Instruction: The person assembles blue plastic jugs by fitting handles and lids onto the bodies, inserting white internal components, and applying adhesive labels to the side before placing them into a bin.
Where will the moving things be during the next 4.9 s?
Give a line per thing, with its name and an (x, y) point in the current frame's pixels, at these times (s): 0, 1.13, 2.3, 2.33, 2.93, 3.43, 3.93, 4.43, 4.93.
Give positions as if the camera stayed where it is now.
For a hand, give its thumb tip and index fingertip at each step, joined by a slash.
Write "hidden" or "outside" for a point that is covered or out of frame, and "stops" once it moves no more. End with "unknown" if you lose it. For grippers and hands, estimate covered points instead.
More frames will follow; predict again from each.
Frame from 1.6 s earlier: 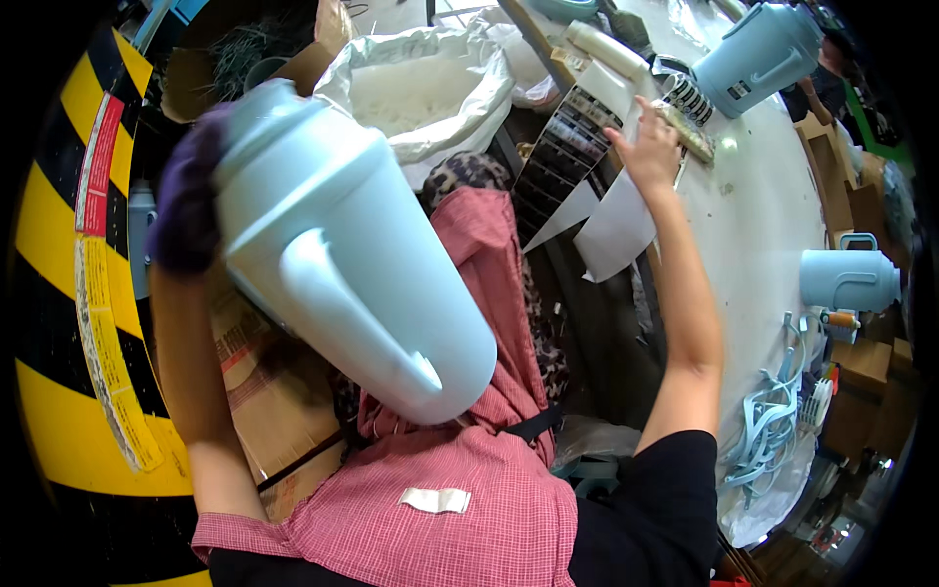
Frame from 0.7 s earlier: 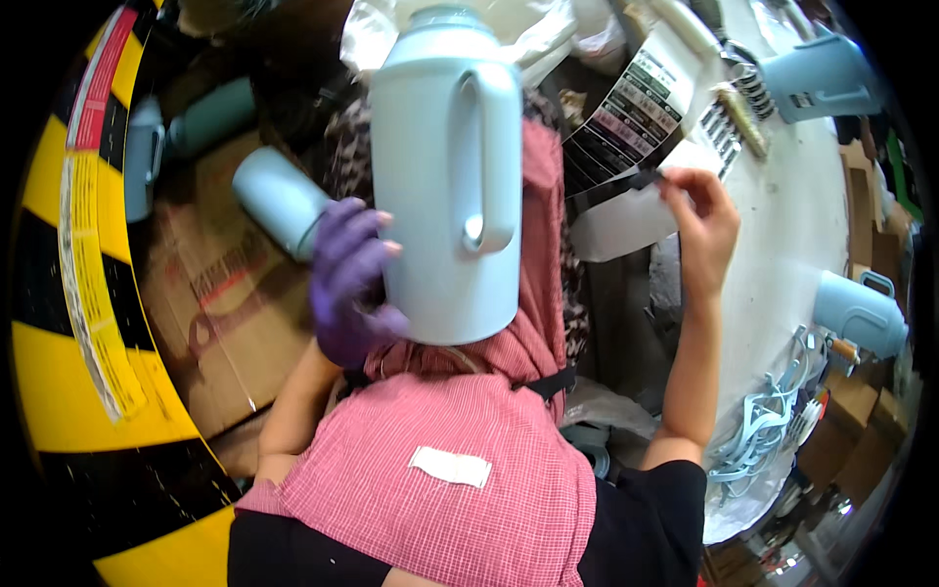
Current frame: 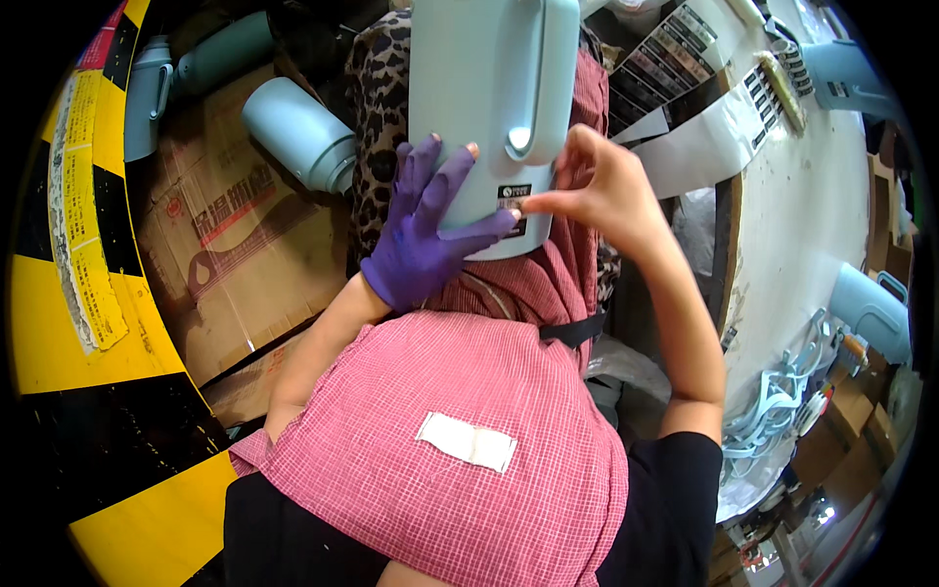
light blue plastic jug: (484, 117) (486, 112) (492, 121) (492, 121) (492, 133) (460, 138) (413, 60) (605, 186) (685, 192)
narrow black brand sticker: hidden (748, 135) (503, 67) (503, 68) (478, 67) (425, 36) outside (451, 153) (419, 181)
round light blue base cap: hidden hidden hidden hidden hidden hidden (601, 424) (815, 353) (814, 324)
left hand: (482, 226)/(510, 221) outside (478, 46)/(447, 50) (479, 45)/(447, 50) (492, 51)/outside outside outside (462, 83)/(490, 63) (426, 81)/(411, 46)
right hand: (534, 201)/(563, 173) (751, 132)/(757, 127) (529, 75)/(541, 75) (528, 75)/(541, 75) (529, 64)/(562, 35) (635, 398)/(624, 404) (587, 402)/(595, 398) (732, 430)/(813, 396) (756, 408)/(795, 347)

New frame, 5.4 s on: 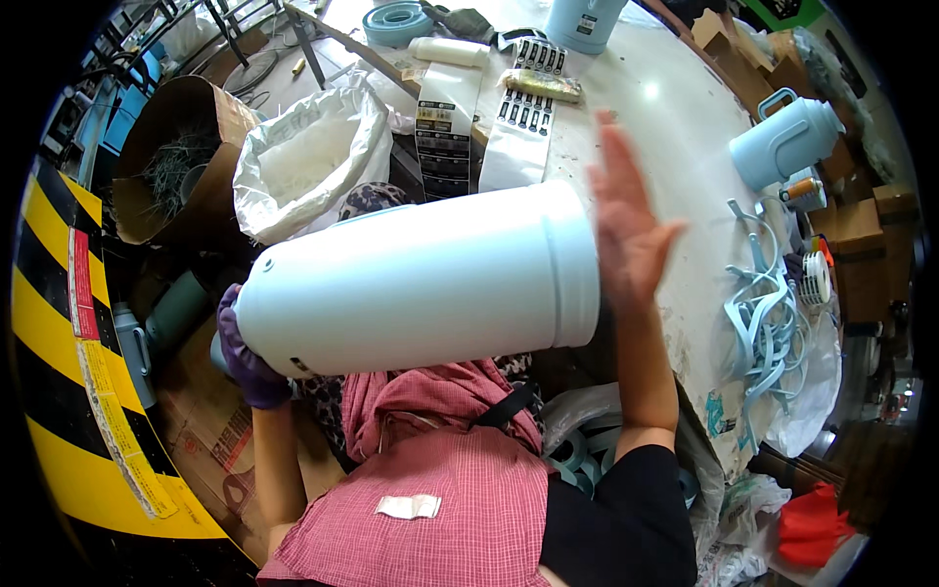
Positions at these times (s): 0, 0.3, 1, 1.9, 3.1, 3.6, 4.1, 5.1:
light blue plastic jug: (411, 286) (406, 286) (325, 343) (289, 378) (327, 414) (282, 424) (426, 145) hidden
narrow black brand sticker: (301, 365) (287, 364) hidden hidden hidden hidden (375, 2) hidden
round light blue base cap: (572, 264) (574, 265) (456, 367) (367, 307) hidden hidden (436, 310) hidden
light blue curved carry handle: hidden hidden (762, 236) (759, 135) (294, 239) (280, 211) (430, 177) hidden
left hand: (254, 315)/(248, 287) (259, 318)/(251, 289) (190, 347)/(168, 249) (283, 468)/(207, 409) (307, 388)/(311, 376) (256, 409)/(255, 336) (260, 257)/(253, 227) (159, 337)/(142, 352)
right hand: (659, 235)/(567, 137) (672, 310)/(603, 182) (743, 193)/(748, 195) (709, 170)/(741, 156) (419, 271)/(427, 193) (461, 289)/(469, 209) (582, 134)/(568, 115) unknown

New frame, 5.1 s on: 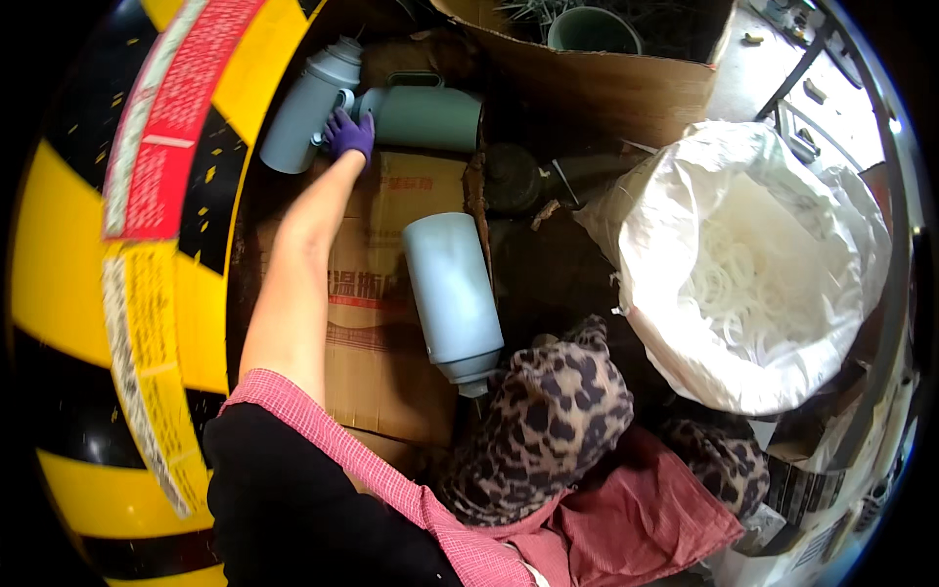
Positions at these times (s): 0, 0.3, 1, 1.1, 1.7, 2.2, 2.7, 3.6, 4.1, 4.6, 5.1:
light blue plastic jug: (308, 110) (312, 133) outside outside outside hidden (307, 527) outside outside (610, 579) outside
light blue plastic sprue: hidden (355, 54) outside hidden outside hidden hidden hidden hidden hidden hidden
left hand: (370, 115)/(337, 108) (346, 145)/(327, 145) outside/(292, 560) outside/(207, 580) unknown

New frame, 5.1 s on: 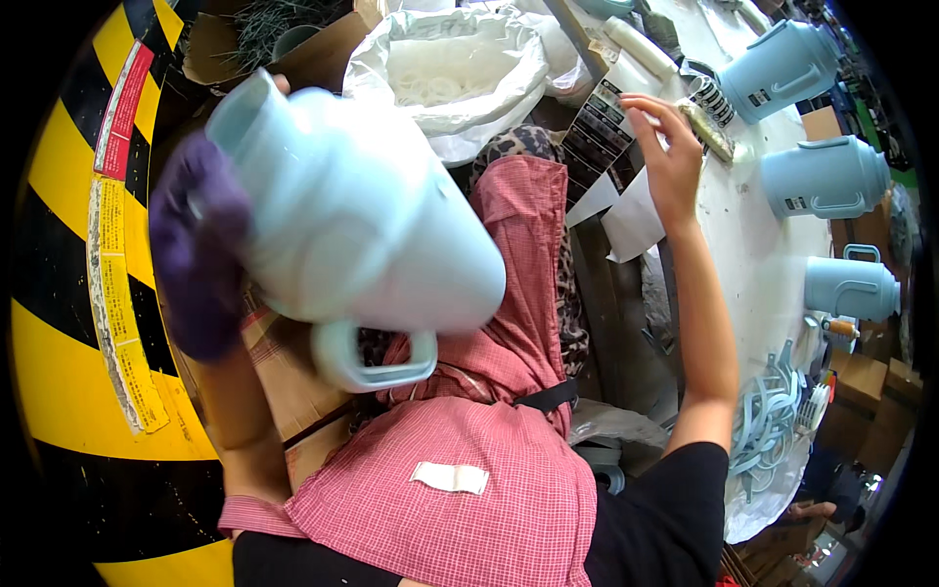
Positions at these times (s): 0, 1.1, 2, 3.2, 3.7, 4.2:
light blue plastic jug: (367, 220) (447, 240) (449, 244) (447, 240) (455, 235) (455, 235)
rectangular black product label: hidden (509, 340) (468, 332) hidden hidden hidden
narrow black brand sticker: hidden hidden hidden (670, 134) (677, 143) (484, 235)
left hand: (243, 171)/(275, 167) (434, 363)/(405, 298) (443, 367)/(456, 348) (446, 92)/(426, 85) (363, 133)/(369, 115) (441, 233)/(441, 210)
right hand: (629, 116)/(624, 105) (531, 324)/(534, 305) (500, 320)/(517, 287) (667, 126)/(669, 118) (678, 133)/(681, 129) (507, 220)/(510, 212)

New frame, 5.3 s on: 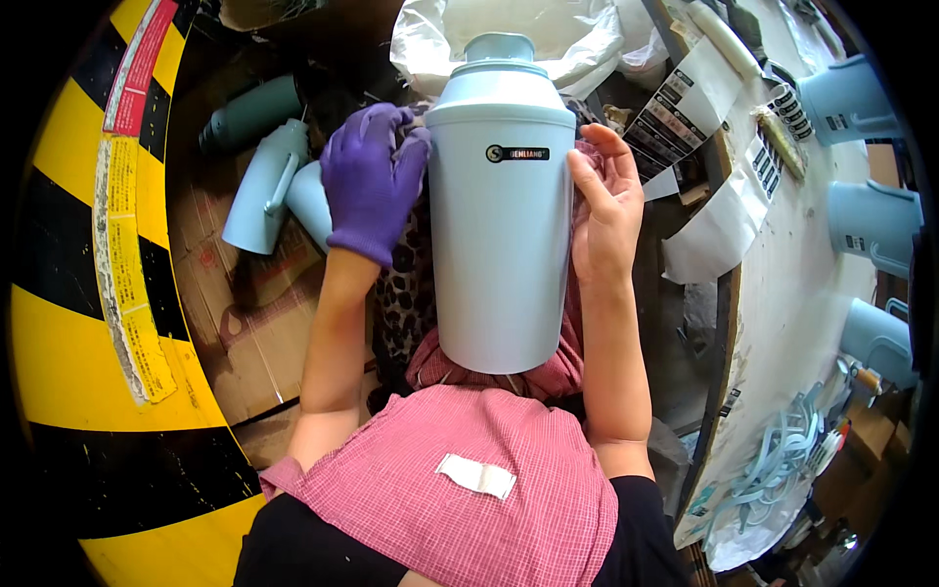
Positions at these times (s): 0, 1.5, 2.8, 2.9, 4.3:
light blue plastic jug: (500, 213) (591, 271) (575, 345) (511, 387) (558, 436)
narrow black brand sticker: (518, 153) (441, 211) hidden hidden hidden
round light blue base cap: hidden (749, 477) (695, 288) (632, 288) (643, 331)
left hand: (454, 133)/(413, 114) (443, 181)/(459, 150) (316, 401)/(274, 359) (294, 444)/(249, 403) (452, 509)/(383, 498)
right hand: (560, 149)/(587, 121) (720, 520)/(739, 497) (726, 313)/(690, 277) (694, 298)/(653, 269) (848, 387)/(872, 407)

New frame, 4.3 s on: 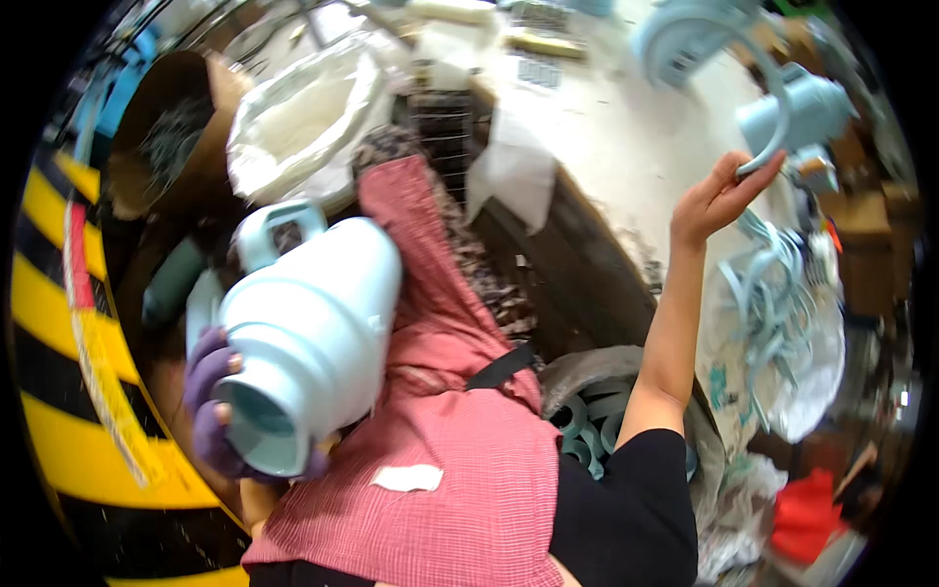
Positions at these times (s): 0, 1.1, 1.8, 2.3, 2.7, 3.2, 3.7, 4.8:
light blue plastic jug: (308, 338) (352, 369) (360, 353) (312, 307) (491, 98) (751, 90) (709, 65) (709, 65)
round light blue base cap: (370, 247) hidden hidden hidden (417, 240) (701, 124) hidden hidden
light blue curved carry handle: (741, 66) (253, 203) (258, 213) (177, 117) (461, 209) hidden hidden hidden
left hand: (330, 464)/(204, 399) (258, 352)/(269, 327) (277, 334)/(290, 302) (229, 352)/(207, 308) (281, 248)/(284, 222) (265, 278)/(254, 255) (258, 231)/(254, 219) (299, 393)/(303, 408)
right hand: (727, 152)/(778, 143) (379, 202)/(379, 132) (369, 217)/(379, 139) (351, 163)/(348, 121) (574, 94)/(550, 78) (760, 119)/(774, 130) (241, 505)/(216, 492) (266, 396)/(238, 388)

